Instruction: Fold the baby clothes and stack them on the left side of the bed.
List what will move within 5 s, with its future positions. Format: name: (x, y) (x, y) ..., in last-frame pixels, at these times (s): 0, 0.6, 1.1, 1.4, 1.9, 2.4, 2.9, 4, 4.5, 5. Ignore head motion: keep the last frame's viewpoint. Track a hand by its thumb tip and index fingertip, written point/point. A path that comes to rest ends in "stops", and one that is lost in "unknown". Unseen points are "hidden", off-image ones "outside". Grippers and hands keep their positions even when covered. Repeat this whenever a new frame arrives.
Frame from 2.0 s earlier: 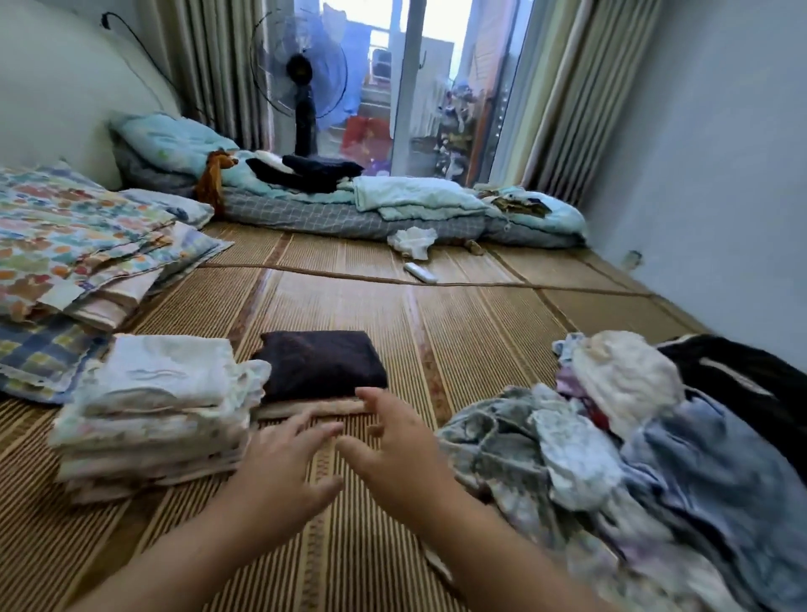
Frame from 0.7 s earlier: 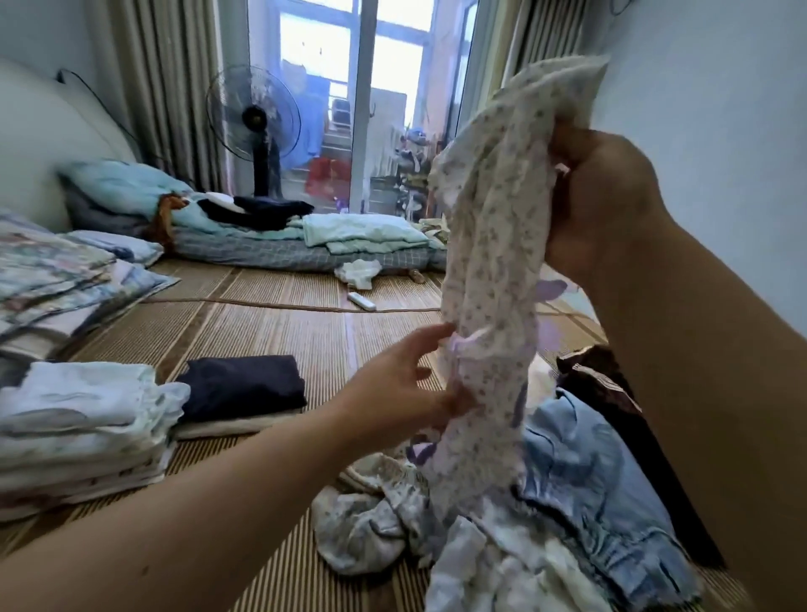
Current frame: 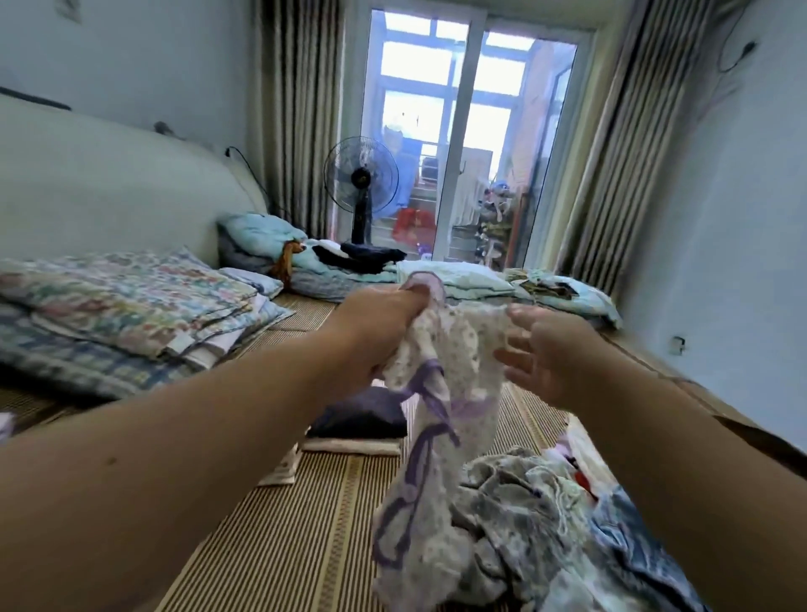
white floral baby dress with purple bow: (435, 423) (396, 425) (435, 428) (425, 381) (369, 485) (357, 579) outside outside outside outside
left hand: (429, 288)/(434, 311) (403, 386)/(401, 368) (315, 305)/(308, 314) (268, 134)/(287, 160) (322, 315)/(307, 321) (317, 460)/(311, 462) outside (288, 535)/(276, 557) (475, 502)/(472, 550) (411, 577)/(372, 576)
right hand: (498, 320)/(492, 312) (417, 244)/(419, 253) (510, 232)/(497, 229) (638, 113)/(611, 116) (460, 337)/(463, 341) (462, 482)/(470, 484) outside outside outside (451, 546)/(432, 490)

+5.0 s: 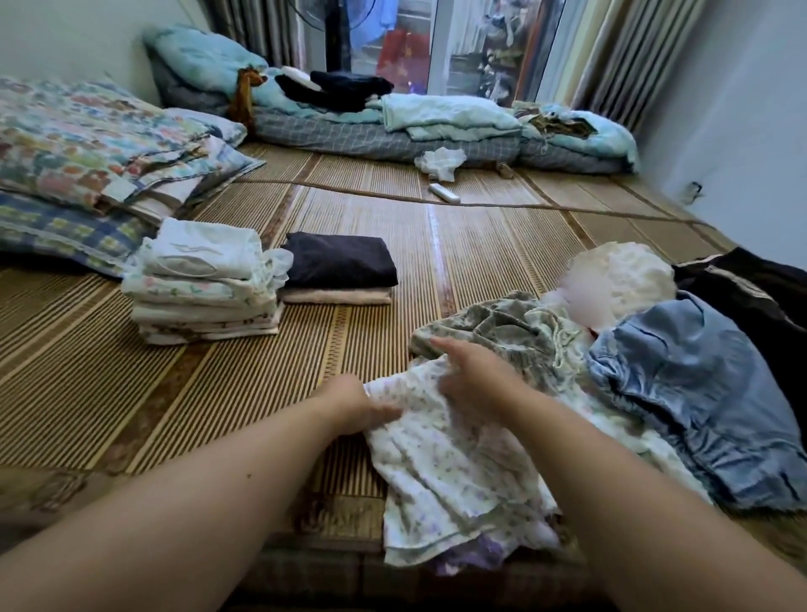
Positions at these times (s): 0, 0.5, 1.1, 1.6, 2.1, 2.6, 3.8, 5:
white floral baby dress with purple bow: (454, 467) (334, 398) (318, 383) (325, 398) (285, 309) (197, 243) (183, 237) (183, 237)
grey patterned baby pants: (504, 331) (504, 331) (504, 331) (504, 331) (504, 331) (504, 331) (504, 331) (580, 225)
left hand: (403, 409)/(365, 409) (293, 337)/(296, 320) (260, 416)/(277, 421) (299, 398)/(266, 381) (245, 287)/(239, 278) (142, 231)/(126, 223) (459, 378)/(452, 322) (468, 221)/(479, 225)
right hand: (444, 381)/(425, 332) (361, 356)/(364, 345) (348, 396)/(357, 403) (353, 393)/(388, 382) (335, 317)/(341, 296) (235, 233)/(249, 212) (468, 344)/(483, 288) (651, 16)/(632, 7)

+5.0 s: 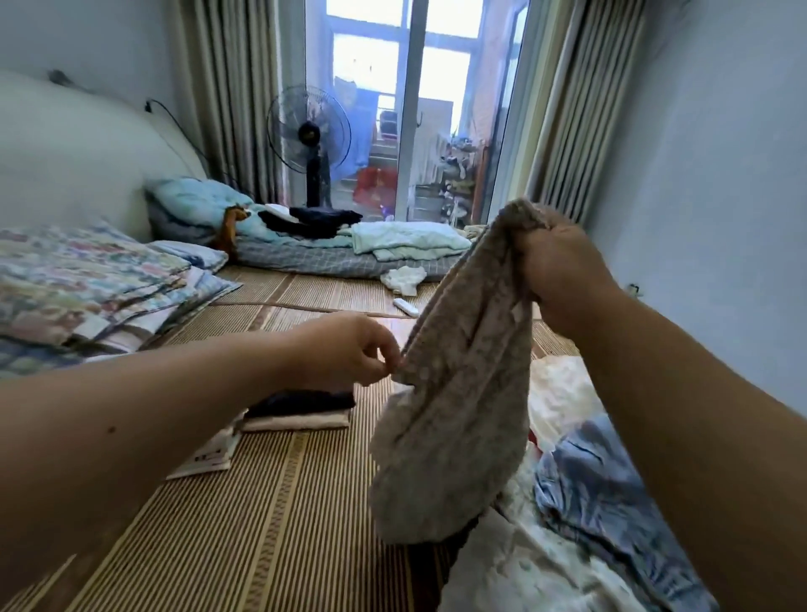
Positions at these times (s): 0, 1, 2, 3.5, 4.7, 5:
grey patterned baby pants: (460, 391) (366, 376) (374, 374) (393, 462) (387, 517) (387, 503)
left hand: (393, 369)/(399, 376) (254, 192)/(215, 184) (334, 124)/(350, 151) (336, 553)/(320, 551) outside/(353, 551) (292, 598)/(351, 541)
right hand: (506, 227)/(490, 224) (415, 240)/(460, 247) (295, 124)/(311, 149) (405, 567)/(418, 545) outside/(398, 549) outside/(398, 546)

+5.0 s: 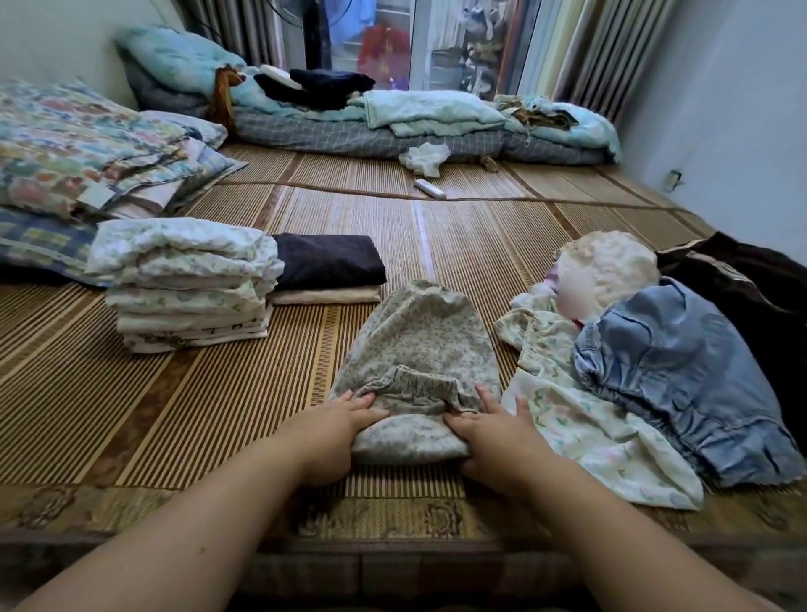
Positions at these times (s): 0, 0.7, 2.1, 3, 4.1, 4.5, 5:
grey patterned baby pants: (416, 376) (401, 393) (359, 229) (359, 253) (408, 258) stops
white tulip-print baby pants: (583, 423) (583, 423) (583, 423) (583, 423) (583, 423) (616, 411) (501, 374)
left hand: (345, 442)/(396, 399) (330, 325)/(335, 333) (330, 209)/(319, 208) (345, 266)/(358, 248) (529, 480)/(535, 403) (519, 432)/(523, 437) (303, 381)/(312, 393)
right hand: (462, 456)/(439, 405) (452, 341)/(466, 320) (385, 222)/(390, 215) (356, 280)/(357, 247) (569, 436)/(569, 364) (573, 473)/(572, 431) (509, 385)/(486, 382)

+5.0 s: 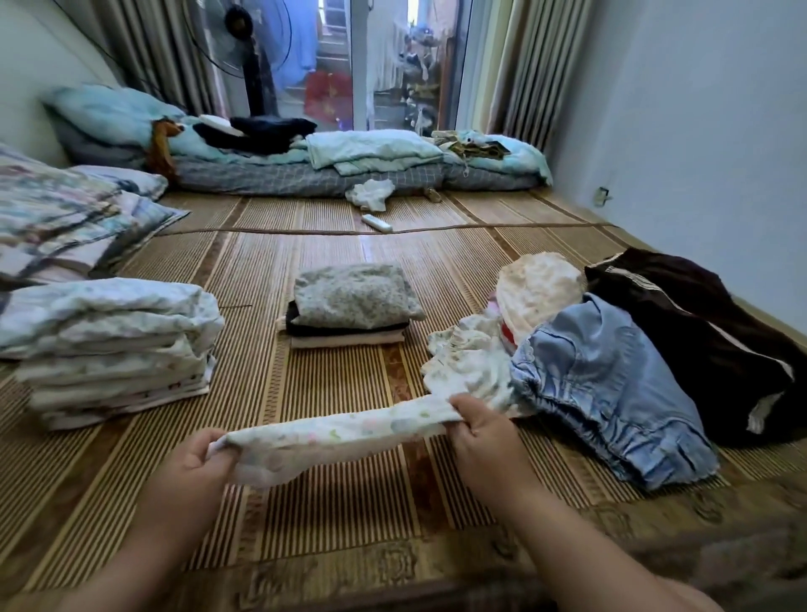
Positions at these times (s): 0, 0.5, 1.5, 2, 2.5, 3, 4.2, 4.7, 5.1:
white tulip-print baby pants: (416, 416) (356, 424) (356, 448) (369, 258) (347, 210) (353, 191) (328, 142) (322, 445) (333, 524)
left hand: (239, 439)/(249, 451) (283, 467)/(296, 435) (290, 363)/(312, 369) (229, 64)/(277, 45) outside outside outside (302, 422)/(291, 415) (308, 493)/(303, 505)
right hand: (448, 417)/(426, 416) (269, 502)/(246, 496) (381, 317)/(371, 296) outside outside outside outside (361, 409)/(349, 395) (363, 473)/(364, 490)

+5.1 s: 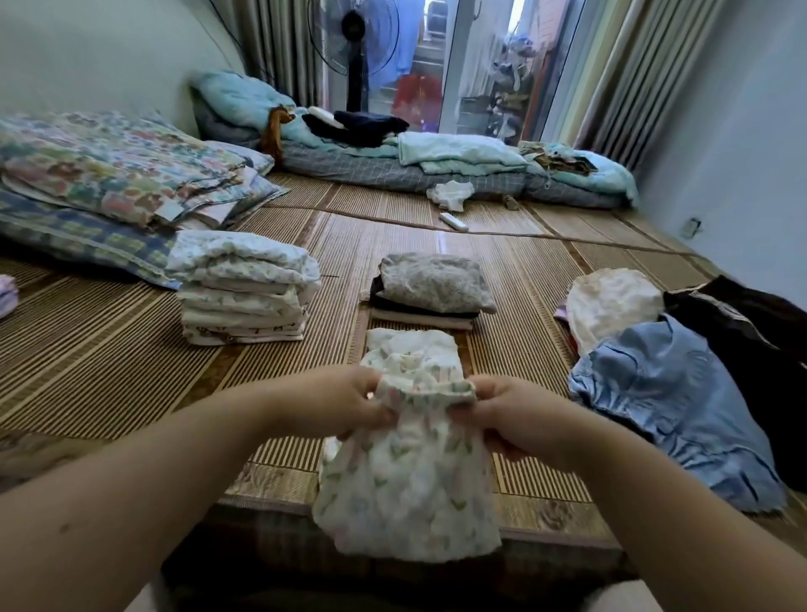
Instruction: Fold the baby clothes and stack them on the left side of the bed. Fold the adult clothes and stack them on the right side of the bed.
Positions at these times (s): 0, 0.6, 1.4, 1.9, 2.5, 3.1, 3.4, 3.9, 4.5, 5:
white tulip-print baby pants: (410, 454) (408, 407) (414, 394) (409, 403) (426, 360) (427, 277) (428, 279) (427, 268) stops
light blue denim shorts: (675, 404) (675, 404) (675, 404) (675, 404) (675, 404) (675, 404) (675, 404) (675, 404) (645, 407) (682, 381)
left hand: (403, 417)/(396, 426) (393, 439)/(409, 393) (367, 364)/(366, 356) (389, 383)/(367, 398) (398, 321)/(399, 337) (401, 254)/(389, 249) (401, 257)/(388, 261) (506, 302)/(495, 284) (627, 438)/(631, 398) (661, 355)/(669, 357)
right hand: (447, 414)/(445, 428) (422, 388)/(417, 370) (474, 371)/(456, 380) (427, 390)/(445, 398) (447, 331)/(458, 331) (456, 250)/(467, 245) (454, 251)/(472, 254) (519, 298)/(531, 279) (716, 469)/(719, 477) (795, 371)/outside

